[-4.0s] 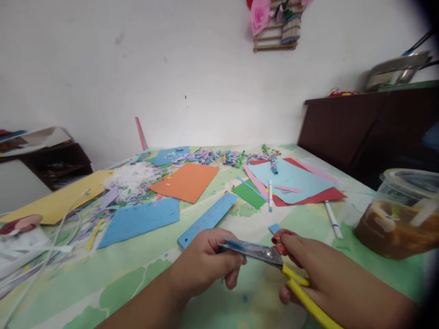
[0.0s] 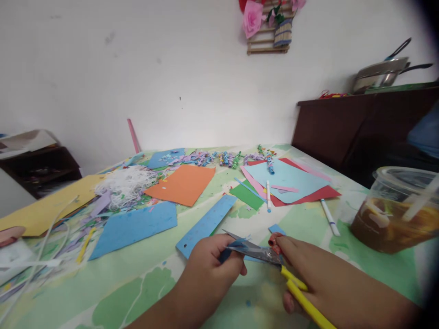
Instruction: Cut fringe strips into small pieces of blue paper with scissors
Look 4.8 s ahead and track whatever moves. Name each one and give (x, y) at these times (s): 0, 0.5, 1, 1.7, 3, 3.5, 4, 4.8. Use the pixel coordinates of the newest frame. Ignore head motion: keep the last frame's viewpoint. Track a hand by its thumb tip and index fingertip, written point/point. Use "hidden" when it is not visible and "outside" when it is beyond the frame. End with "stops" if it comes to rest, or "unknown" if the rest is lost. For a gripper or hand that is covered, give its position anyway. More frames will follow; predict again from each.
scissors with yellow and red handles: (279, 262) (280, 263) (283, 256) (279, 254) (282, 242) (280, 252) (280, 257) (278, 261)
small fringed piece of blue paper: (236, 247) (238, 253) (234, 247) (236, 241) (231, 230) (241, 243) (240, 244) (241, 248)
left hand: (240, 254)/(245, 272) (249, 265)/(244, 275) (247, 252)/(240, 266) (239, 248)/(246, 265) (241, 233)/(238, 240) (247, 247)/(247, 261) (244, 250)/(250, 267) (243, 258)/(250, 274)
right hand: (286, 293)/(271, 261) (288, 289)/(272, 259) (290, 279)/(273, 240) (285, 282)/(270, 248) (292, 263)/(275, 236) (291, 279)/(269, 239) (288, 287)/(268, 244) (289, 291)/(269, 249)

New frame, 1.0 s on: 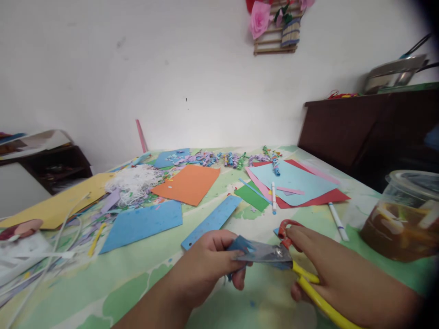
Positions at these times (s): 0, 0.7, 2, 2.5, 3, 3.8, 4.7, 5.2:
scissors with yellow and red handles: (288, 259) (284, 257) (288, 245) (285, 254) (285, 259) (284, 263) (286, 261) (283, 253)
small fringed piece of blue paper: (239, 247) (241, 241) (236, 230) (246, 243) (245, 244) (246, 248) (242, 248) (241, 237)
left hand: (252, 253)/(245, 266) (243, 248)/(251, 265) (246, 233)/(243, 241) (252, 248)/(252, 262) (249, 251)/(255, 268) (247, 259)/(255, 275) (257, 252)/(252, 265) (248, 247)/(252, 249)
right hand: (296, 282)/(278, 242) (291, 285)/(275, 250) (298, 266)/(280, 238) (296, 282)/(274, 241) (294, 291)/(273, 245) (294, 294)/(274, 251) (296, 293)/(275, 241) (299, 284)/(277, 241)

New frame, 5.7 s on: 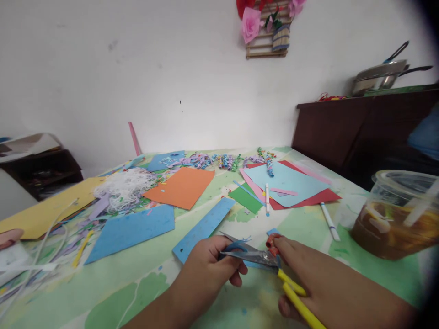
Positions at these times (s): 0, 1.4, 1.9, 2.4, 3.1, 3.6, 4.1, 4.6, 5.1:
scissors with yellow and red handles: (276, 263) (276, 276) (277, 258) (278, 264) (277, 265) (277, 264) (276, 255) (276, 264) (278, 268)
small fringed piece of blue paper: (235, 248) (241, 274) (232, 239) (238, 247) (235, 255) (236, 265) (226, 238) (235, 249) (235, 261)
left hand: (243, 255)/(245, 263) (252, 285)/(240, 294) (240, 246)/(239, 258) (245, 254)/(246, 262) (248, 260)/(241, 266) (241, 268)/(241, 275) (235, 242)/(235, 253) (239, 252)/(243, 272) (247, 266)/(242, 289)
right hand: (291, 300)/(270, 262) (285, 314)/(271, 270) (291, 291)/(271, 249) (288, 298)/(273, 264) (285, 302)/(274, 267) (289, 295)/(268, 254) (288, 290)/(271, 256) (294, 305)/(268, 263) (287, 310)/(268, 261)

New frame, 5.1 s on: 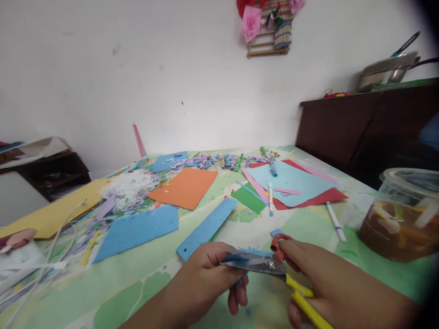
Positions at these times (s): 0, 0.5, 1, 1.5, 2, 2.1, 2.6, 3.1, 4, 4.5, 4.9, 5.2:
scissors with yellow and red handles: (282, 269) (280, 265) (279, 262) (280, 267) (281, 256) (281, 252) (277, 257) (277, 261) stops
small fringed piece of blue paper: (237, 261) (236, 264) (233, 245) (235, 254) (233, 245) (231, 238) (236, 236) (244, 244) (245, 246) (243, 243) (241, 244) (239, 250)
left hand: (250, 266)/(245, 290) (239, 270)/(236, 292) (243, 247)/(237, 271) (240, 263)/(238, 280) (237, 252)/(240, 269) (239, 240)/(240, 257) (239, 241)/(244, 257) (236, 257)/(245, 266) (234, 260)/(245, 271) (246, 260)/(243, 273) (244, 259)/(244, 272) (251, 267)/(241, 281)
right hand: (291, 312)/(271, 262) (291, 301)/(272, 261) (296, 301)/(272, 266) (296, 299)/(276, 273) (294, 288)/(277, 259) (293, 283)/(274, 249) (289, 290)/(269, 243) (290, 295)/(268, 247) (286, 298)/(276, 262) (283, 295)/(277, 263) (282, 291)/(275, 262) (286, 291)/(276, 258)

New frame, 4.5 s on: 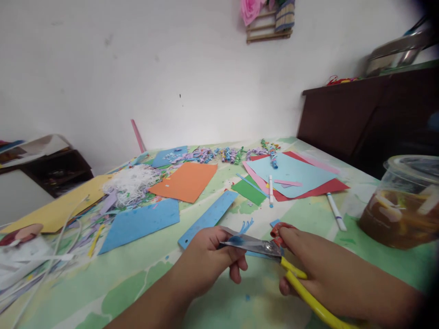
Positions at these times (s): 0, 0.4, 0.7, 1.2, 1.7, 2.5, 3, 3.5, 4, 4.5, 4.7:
scissors with yellow and red handles: (279, 253) (279, 251) (280, 252) (280, 250) (279, 242) (281, 245) (286, 251) (285, 241) (285, 245) (286, 246) (289, 249)
small fringed piece of blue paper: (242, 233) (240, 234) (239, 240) (236, 240) (231, 227) (237, 230) (238, 245) (227, 230) (242, 232) (243, 237) (243, 249)
left hand: (246, 249)/(242, 262) (244, 249)/(244, 261) (250, 256)/(240, 269) (245, 256)/(242, 266) (241, 235)/(238, 244) (241, 242)/(240, 253) (242, 258)/(239, 265) (237, 236)/(233, 247) (239, 248)/(243, 258) (244, 249)/(242, 261) (245, 264)/(242, 272)
right hand: (283, 282)/(276, 252) (281, 278)/(275, 251) (285, 278)/(276, 248) (289, 276)/(274, 241) (290, 265)/(275, 243) (293, 272)/(277, 245) (290, 283)/(279, 250) (302, 269)/(276, 235) (299, 268)/(273, 233) (299, 272)/(279, 244) (299, 273)/(282, 246)

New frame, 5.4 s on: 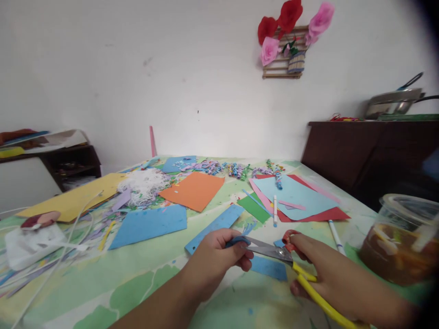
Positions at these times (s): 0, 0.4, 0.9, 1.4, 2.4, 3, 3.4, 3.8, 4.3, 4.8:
small fringed piece of blue paper: (241, 239) (251, 240) (252, 243) (251, 243) (255, 252) (240, 240) (239, 238) (245, 244) (245, 242) (237, 230)
left hand: (253, 242)/(249, 249) (251, 252)/(255, 258) (252, 253)/(256, 264) (251, 254)/(256, 263) (256, 265)/(255, 273) (252, 249)/(247, 259) (250, 245)/(247, 255) (249, 252)/(249, 262) (251, 251)/(250, 260) (246, 240)/(244, 245)
right hand: (297, 280)/(283, 246) (300, 286)/(281, 252) (296, 290)/(279, 259) (296, 294)/(279, 261) (296, 297)/(289, 264) (297, 285)/(284, 245) (298, 287)/(280, 250) (294, 291)/(281, 263) (295, 286)/(280, 251) (294, 283)/(283, 266)

